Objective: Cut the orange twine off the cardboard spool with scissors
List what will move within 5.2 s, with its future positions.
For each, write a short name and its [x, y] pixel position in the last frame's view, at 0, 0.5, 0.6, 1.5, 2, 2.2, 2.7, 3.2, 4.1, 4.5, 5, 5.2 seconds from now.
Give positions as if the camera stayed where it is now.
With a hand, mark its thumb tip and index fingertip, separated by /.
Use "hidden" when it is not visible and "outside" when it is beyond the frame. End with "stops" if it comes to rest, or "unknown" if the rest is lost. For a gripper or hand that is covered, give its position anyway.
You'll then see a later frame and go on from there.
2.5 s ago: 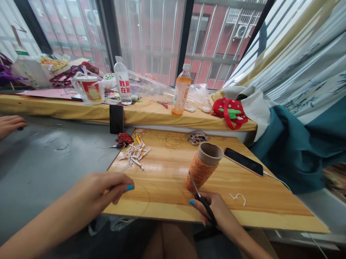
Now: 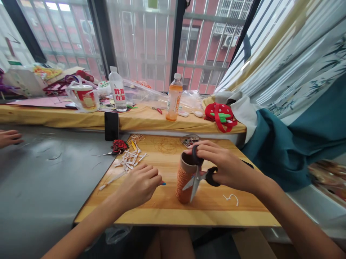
black-handled scissors: [199, 176] [203, 177] [205, 174] [217, 132] [226, 186] [220, 178] [215, 174] [215, 176] [216, 171] [215, 168] stops
cardboard spool of orange twine: [188, 177] [187, 174] [187, 173] [203, 154] stops
left hand: [162, 180]/[156, 185] [149, 175]/[144, 180] [146, 175]/[142, 179] [148, 164]/[140, 169] [150, 172]/[140, 177] [149, 173]/[139, 177] [149, 178]/[139, 184] [146, 178]/[139, 184] [141, 180]/[133, 189] [142, 184]/[133, 194] stops
right hand: [208, 164]/[195, 164] [202, 171]/[200, 170] [201, 168]/[203, 170] [207, 134]/[216, 133] [232, 182]/[222, 204] [224, 173]/[215, 194] [213, 170]/[216, 187] [214, 173]/[213, 191] [219, 168]/[211, 185] [219, 164]/[211, 183] [221, 161]/[213, 179] [219, 161]/[214, 179]

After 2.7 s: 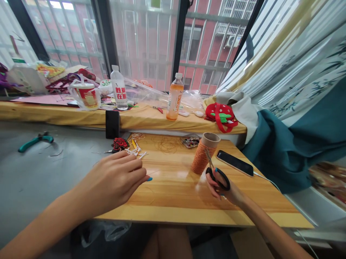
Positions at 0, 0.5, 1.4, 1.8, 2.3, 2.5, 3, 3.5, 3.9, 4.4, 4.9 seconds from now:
black-handled scissors: [214, 173] [214, 175] [215, 170] [214, 167] [215, 164] [215, 165] [215, 164] [217, 158] [208, 183] [193, 185] [179, 197]
cut strand of orange twine: hidden hidden hidden hidden hidden hidden [150, 189] [151, 194] [167, 145] hidden hidden
left hand: [148, 176]/[138, 181] [145, 175]/[138, 182] [140, 177]/[133, 185] [141, 181]/[133, 191] [142, 183]/[133, 192] [141, 183]/[132, 192] [140, 182]/[133, 194] [141, 189]/[133, 200] [165, 138]/[158, 142] [183, 157]/[185, 153] [183, 178]/[183, 186]
right hand: [212, 170]/[215, 186] [213, 172]/[212, 190] [218, 168]/[210, 184] [218, 164]/[210, 182] [220, 160]/[211, 179] [218, 161]/[212, 179] [215, 160]/[211, 178] [218, 157]/[212, 175] [199, 190]/[201, 191] [185, 185]/[185, 198] [173, 208]/[171, 205]

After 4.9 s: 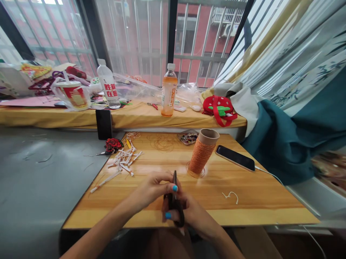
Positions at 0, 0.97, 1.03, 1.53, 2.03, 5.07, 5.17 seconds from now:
black-handled scissors: [175, 201] [216, 154] [218, 152] [227, 150] [220, 167] [192, 173] [196, 188]
left hand: [177, 181]/[179, 189] [184, 173]/[182, 174] [183, 173]/[181, 173] [204, 167]/[197, 148] [202, 166]/[199, 151] unknown

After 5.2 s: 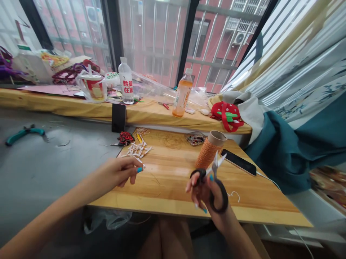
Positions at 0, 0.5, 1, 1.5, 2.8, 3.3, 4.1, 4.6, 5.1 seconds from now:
black-handled scissors: [211, 180] [165, 196] [167, 191] [170, 190] [188, 221] [188, 208] [190, 187] [181, 174] [179, 183]
cut strand of orange twine: [150, 173] [150, 170] [145, 169] [148, 173] [180, 126] [167, 128] [180, 141] [167, 150] [167, 145]
left hand: [140, 169]/[141, 171] [148, 167]/[146, 172] [141, 168]/[139, 172] [144, 171]/[140, 177] [179, 123]/[179, 124] [165, 125]/[165, 127] [177, 137]/[174, 142] [163, 147]/[163, 152] [160, 143]/[161, 146]
right hand: [204, 177]/[190, 186] [167, 186]/[151, 214] [166, 183]/[162, 209] [171, 181]/[165, 208] [192, 238]/[184, 243] unknown

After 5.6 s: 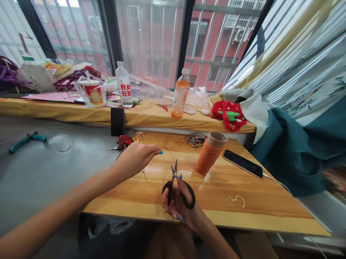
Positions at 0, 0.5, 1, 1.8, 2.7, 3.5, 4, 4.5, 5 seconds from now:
black-handled scissors: [176, 184] [179, 183] [180, 183] [203, 192] [219, 193] [221, 193] [235, 208] [224, 197] [211, 189]
cut strand of orange twine: [165, 153] [164, 154] [164, 156] [170, 167] [168, 141] hidden hidden hidden hidden
cut strand of orange twine: hidden hidden hidden hidden hidden hidden [187, 175] [180, 173] [177, 179]
left hand: [159, 151]/[160, 154] [157, 152]/[159, 154] [158, 154]/[161, 157] [169, 163]/[168, 166] [166, 139]/[164, 142] unknown
right hand: [181, 174]/[164, 202] [181, 174]/[171, 199] [183, 174]/[174, 200] [206, 186]/[190, 203] [225, 189]/[205, 203] [227, 192]/[207, 206] [239, 205]/[219, 219] [220, 191]/[218, 223] [206, 182]/[210, 209]

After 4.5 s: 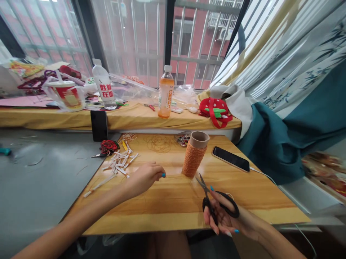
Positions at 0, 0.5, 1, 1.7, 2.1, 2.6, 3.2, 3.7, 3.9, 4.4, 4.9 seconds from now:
black-handled scissors: [212, 198] [199, 190] [197, 200] [205, 208] [224, 208] [227, 206] [226, 182] [204, 161] [203, 162] [203, 164] [212, 175]
cut strand of orange twine: [168, 176] [164, 183] [157, 174] hidden hidden hidden hidden hidden hidden hidden hidden
left hand: [160, 172]/[164, 177] [155, 179]/[160, 186] [149, 169]/[152, 175] unknown
right hand: [207, 191]/[207, 226] [194, 183]/[198, 211] [188, 202]/[205, 222] [200, 217]/[209, 231] [228, 216]/[219, 229] [230, 211]/[221, 226] [212, 179]/[208, 183] [195, 164]/[199, 170] [195, 165]/[200, 170] [194, 166]/[196, 170] [201, 176]/[204, 182]

